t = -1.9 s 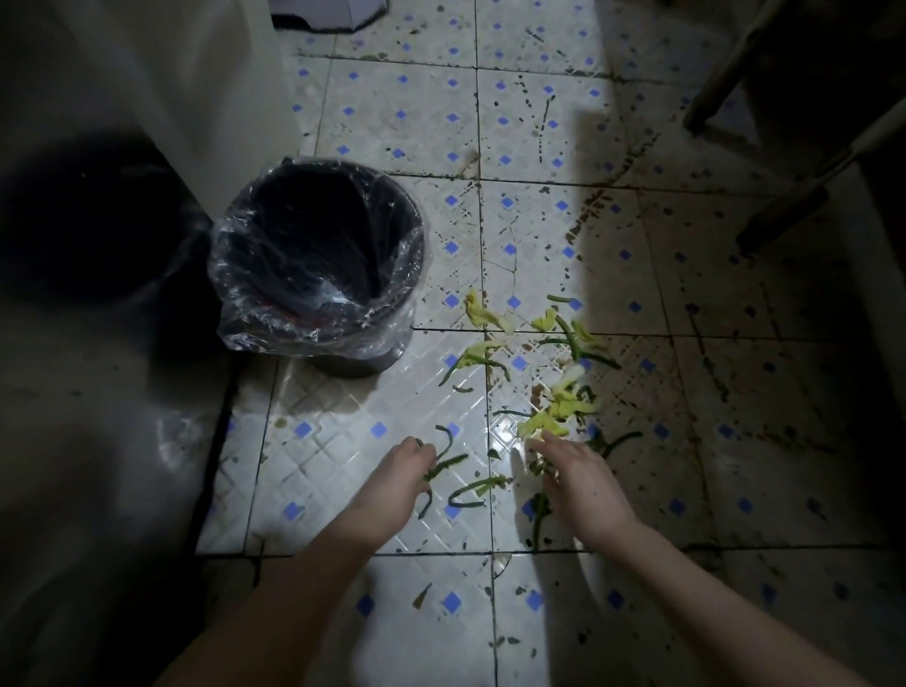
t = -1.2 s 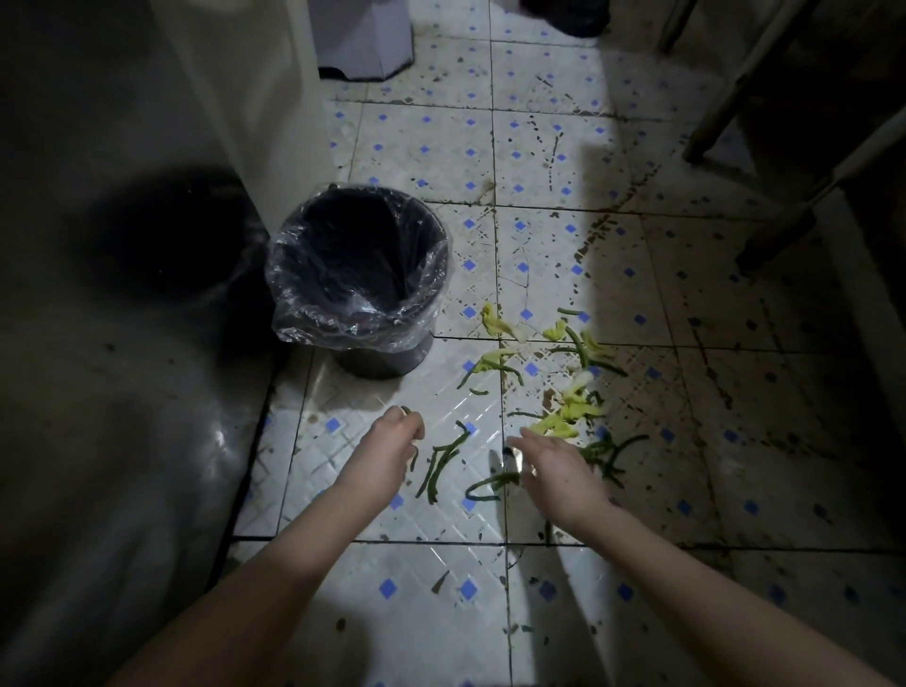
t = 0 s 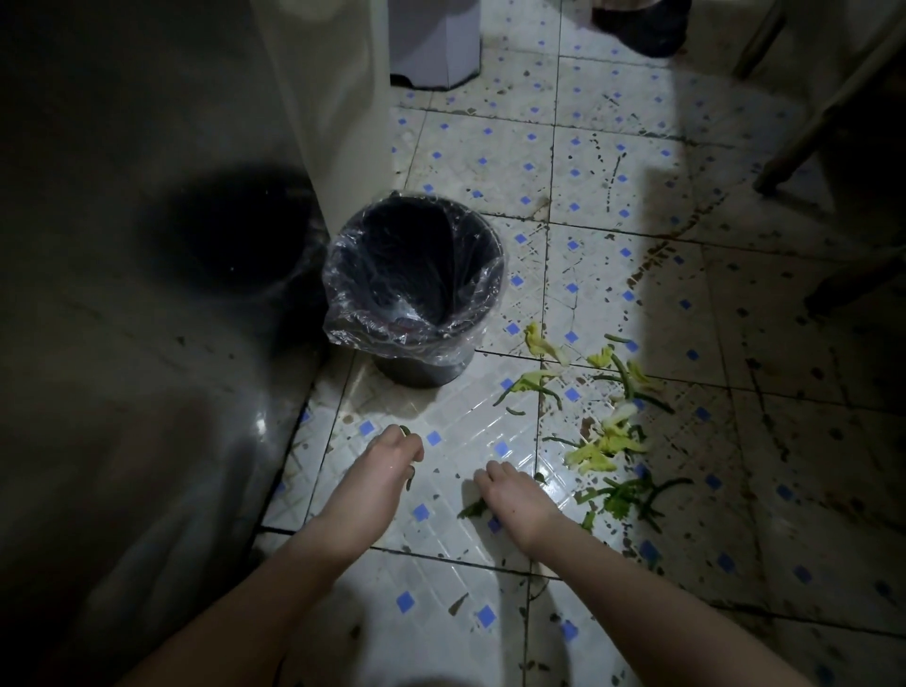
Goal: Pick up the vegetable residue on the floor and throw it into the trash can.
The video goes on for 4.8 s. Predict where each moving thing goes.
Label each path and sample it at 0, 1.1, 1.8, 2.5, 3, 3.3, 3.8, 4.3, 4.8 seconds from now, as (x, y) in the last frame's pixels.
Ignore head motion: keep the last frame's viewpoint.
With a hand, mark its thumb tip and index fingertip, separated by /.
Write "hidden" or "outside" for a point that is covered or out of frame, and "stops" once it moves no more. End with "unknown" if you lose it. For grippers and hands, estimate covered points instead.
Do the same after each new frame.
thin green bean piece: (409, 456) (419, 272) hidden hidden hidden hidden hidden hidden hidden
small bunch of green beans: (476, 507) (521, 287) (454, 247) hidden hidden hidden hidden hidden hidden
curved green bean and stem scraps: (520, 509) (520, 509) (520, 509) (520, 509) (520, 509) (520, 509) (520, 509) (537, 510) (546, 502)
left hand: (405, 462)/(422, 457) (387, 257)/(415, 238) (352, 293)/(368, 246) (443, 301)/(462, 255) (524, 377)/(549, 345) (513, 436)/(540, 408) (523, 513)/(533, 477) (518, 509)/(533, 488) (511, 499)/(540, 487)
right hand: (504, 505)/(481, 480) (561, 292)/(540, 285) (491, 238)/(476, 231) (591, 324)/(563, 297) (660, 438)/(632, 404) (654, 487)/(627, 455) (629, 514)/(610, 478) (629, 523)/(608, 493) (636, 526)/(620, 496)

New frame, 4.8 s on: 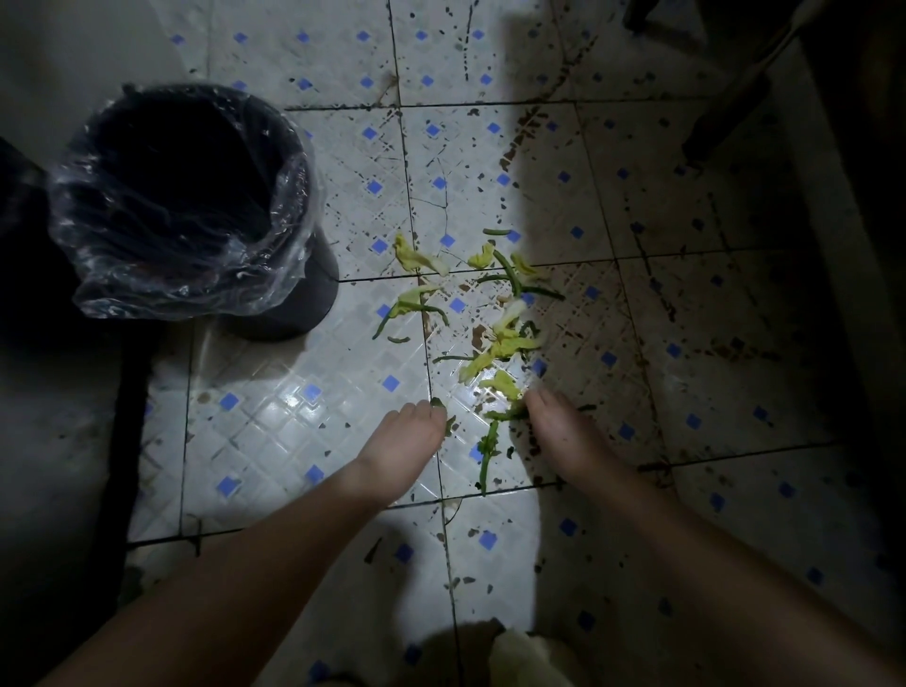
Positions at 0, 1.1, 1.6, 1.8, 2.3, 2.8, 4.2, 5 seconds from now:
bunch of dark green beans and leaves: (520, 411) (565, 417) (542, 395) (525, 377) (423, 265) (205, 29) hidden hidden
left hand: (405, 435)/(436, 413) (456, 466)/(497, 422) (401, 433)/(436, 399) (358, 411)/(396, 372) (230, 321)/(264, 259) (101, 220)/(133, 134) (255, 210)/(254, 152) (387, 305)/(412, 249)
right hand: (539, 423)/(520, 399) (578, 427)/(562, 417) (556, 399)/(534, 389) (535, 382)/(519, 374) (472, 243)/(451, 244) (325, 59)/(311, 66) (453, 205)/(409, 168) (541, 279)/(512, 253)

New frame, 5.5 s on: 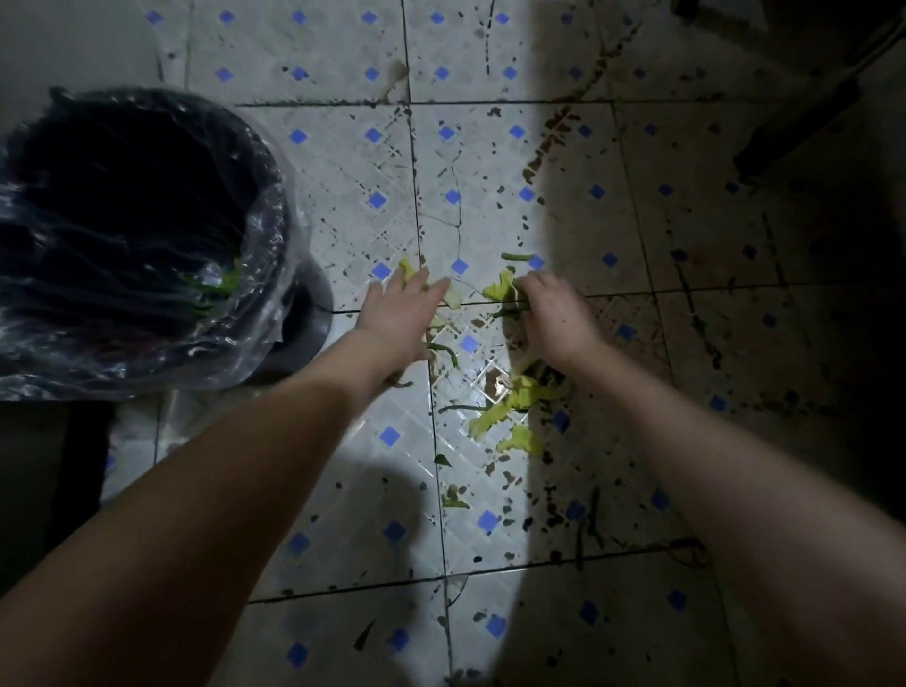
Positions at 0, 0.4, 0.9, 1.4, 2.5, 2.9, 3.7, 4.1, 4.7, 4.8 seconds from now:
pale leaf scraps with green beans: (425, 283) (434, 333) (427, 333) (429, 336) (304, 237) (135, 227) hidden hidden hidden hidden
small yellow leaf with green beans: (501, 289) (497, 291) (497, 310) (512, 307) (474, 247) (315, 234) hidden hidden hidden hidden
left hand: (427, 351)/(442, 272) (396, 320)/(424, 307) (391, 324)/(419, 303) (387, 336)/(419, 310) (235, 251)/(254, 206) (42, 254)/(50, 201) outside (214, 274)/(218, 198) (403, 340)/(430, 291) (407, 353)/(430, 309)
right hand: (544, 308)/(519, 280) (489, 304)/(497, 253) (530, 322)/(503, 301) (549, 322)/(517, 305) (519, 258)/(478, 234) (362, 244)/(319, 221) (231, 248)/(175, 202) (424, 244)/(375, 198) (579, 327)/(546, 291) (571, 339)/(540, 308)

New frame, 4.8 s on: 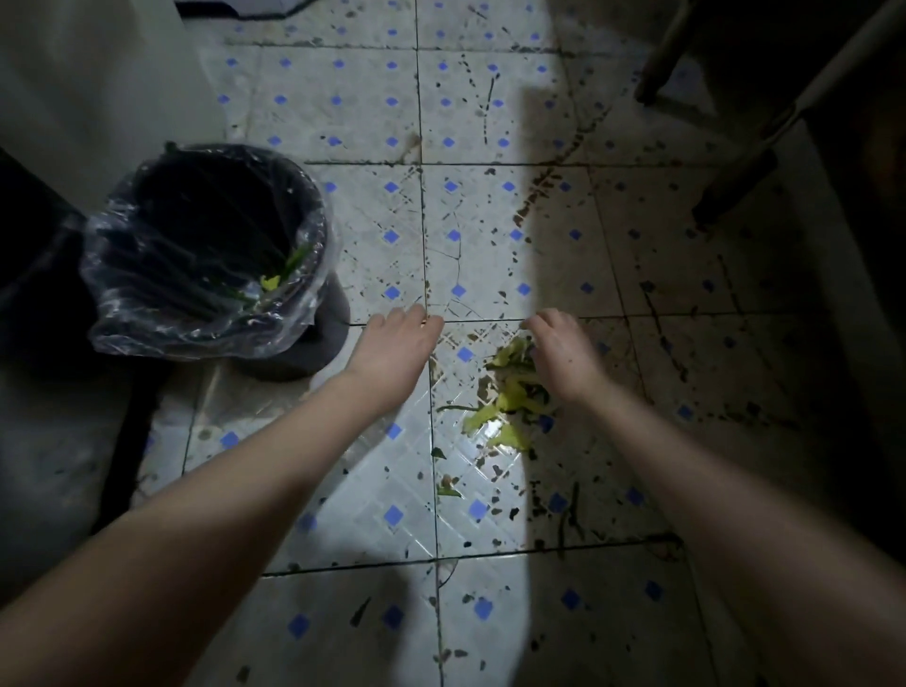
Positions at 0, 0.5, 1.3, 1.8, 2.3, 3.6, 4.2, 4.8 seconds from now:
narrow yellow-green leaf scrap: (510, 353) (500, 361) (530, 340) (593, 357) (603, 367) (511, 285) (367, 242) (228, 240)
pale lettuce scrap: (520, 399) (520, 399) (520, 399) (529, 403) (525, 408) (379, 261) (217, 277) hidden
left hand: (411, 352)/(432, 315) (401, 391)/(431, 359) (418, 389)/(447, 356) (532, 395)/(532, 353) (490, 397)/(522, 379) (317, 267)/(355, 227) (162, 278)/(181, 223) (99, 311)/(105, 245)
right hand: (551, 345)/(525, 321) (512, 366)/(501, 341) (550, 349)/(538, 349) (601, 365)/(595, 347) (616, 379)/(611, 370) (529, 295)/(528, 290) (382, 250)/(377, 239) (263, 234)/(218, 202)

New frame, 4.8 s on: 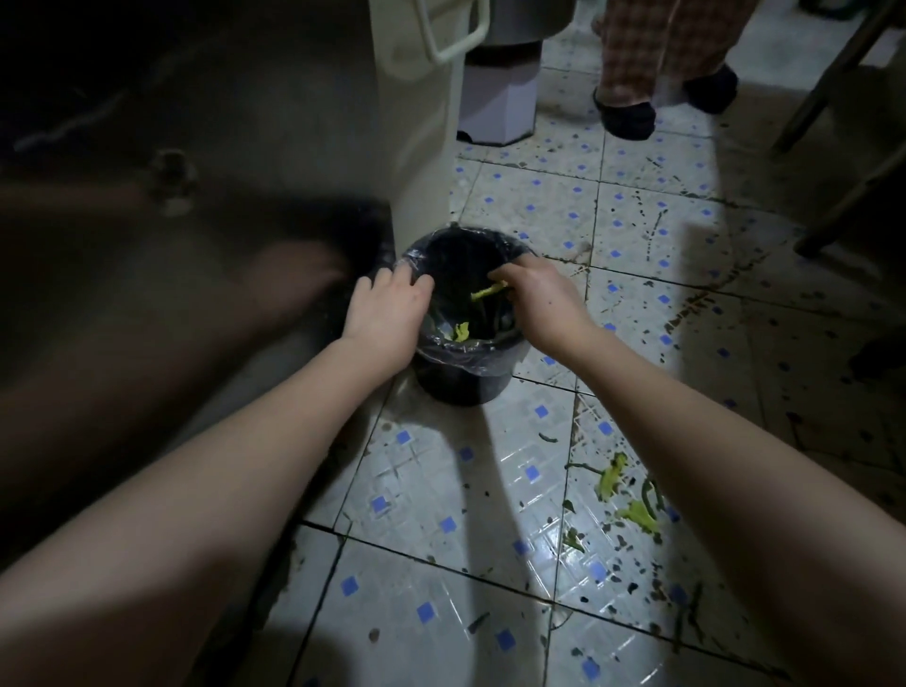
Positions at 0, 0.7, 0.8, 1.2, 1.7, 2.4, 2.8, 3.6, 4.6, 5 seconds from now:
long yellow-green leaf with bean pieces: (612, 476) (612, 476) (612, 476) (612, 476) (612, 476) (612, 476) (616, 477) (567, 461) (572, 432) (580, 427)
left hand: (406, 315)/(424, 277) (505, 330)/(511, 304) (535, 335)/(537, 308) (577, 388)/(594, 367) (544, 452)/(569, 430) (547, 457)/(568, 440) (541, 452)/(556, 438) (473, 445)/(496, 429) (518, 465)/(522, 457) (530, 477)/(544, 467)
right hand: (517, 292)/(494, 265) (637, 340)/(603, 304) (658, 356)/(629, 321) (697, 422)/(671, 384) (674, 474)/(664, 444) (652, 495)/(665, 475) (640, 498)/(631, 485) (577, 479)/(577, 462) (590, 439)/(579, 426) (595, 440)/(595, 423)

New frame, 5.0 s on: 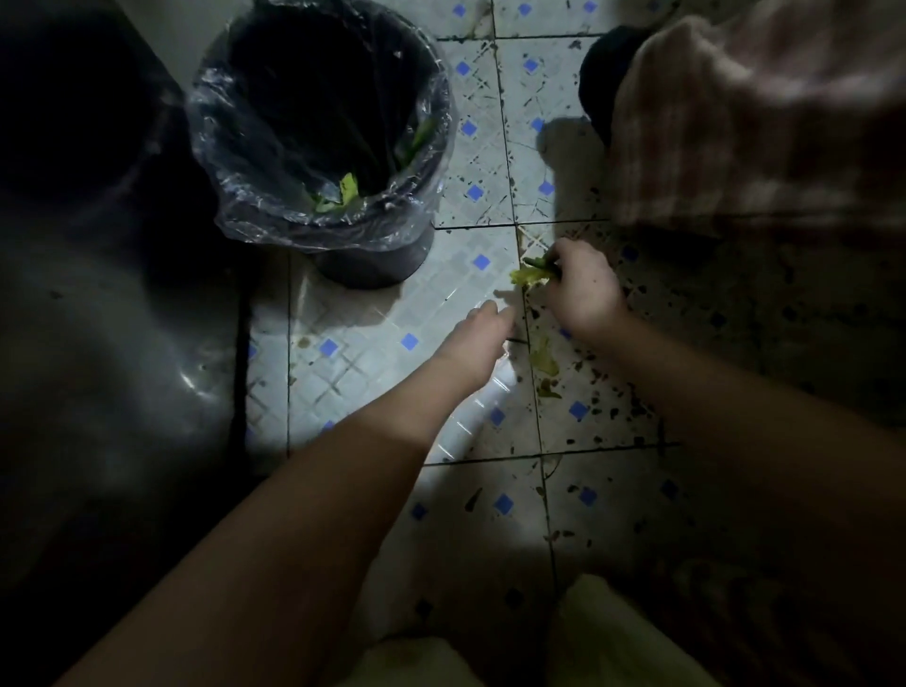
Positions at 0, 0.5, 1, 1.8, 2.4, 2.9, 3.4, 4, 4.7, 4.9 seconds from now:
long yellow-green leaf with bean pieces: (532, 272) (581, 272) (647, 297) (664, 325) (630, 309) (611, 316) (614, 262) (522, 118) (346, 114) hidden
broad yellow-green leaf scrap: (545, 358) (545, 358) (545, 364) (529, 322) (452, 349) (456, 358) (506, 249) (362, 145) hidden hidden
left hand: (488, 342)/(500, 326) (504, 356)/(547, 329) (507, 353)/(548, 342) (505, 316)/(531, 297) (443, 355)/(453, 337) (438, 365)/(454, 347) (472, 259)/(510, 244) (317, 141)/(335, 128) (236, 184)/(234, 134) (237, 171)/(239, 117)
right hand: (551, 278)/(547, 259) (605, 279)/(594, 261) (661, 306)/(657, 299) (669, 333)/(666, 321) (642, 316)/(634, 296) (618, 316)/(611, 297) (638, 252)/(615, 240) (568, 106)/(535, 88) (393, 80)/(346, 31) (415, 108)/(367, 60)

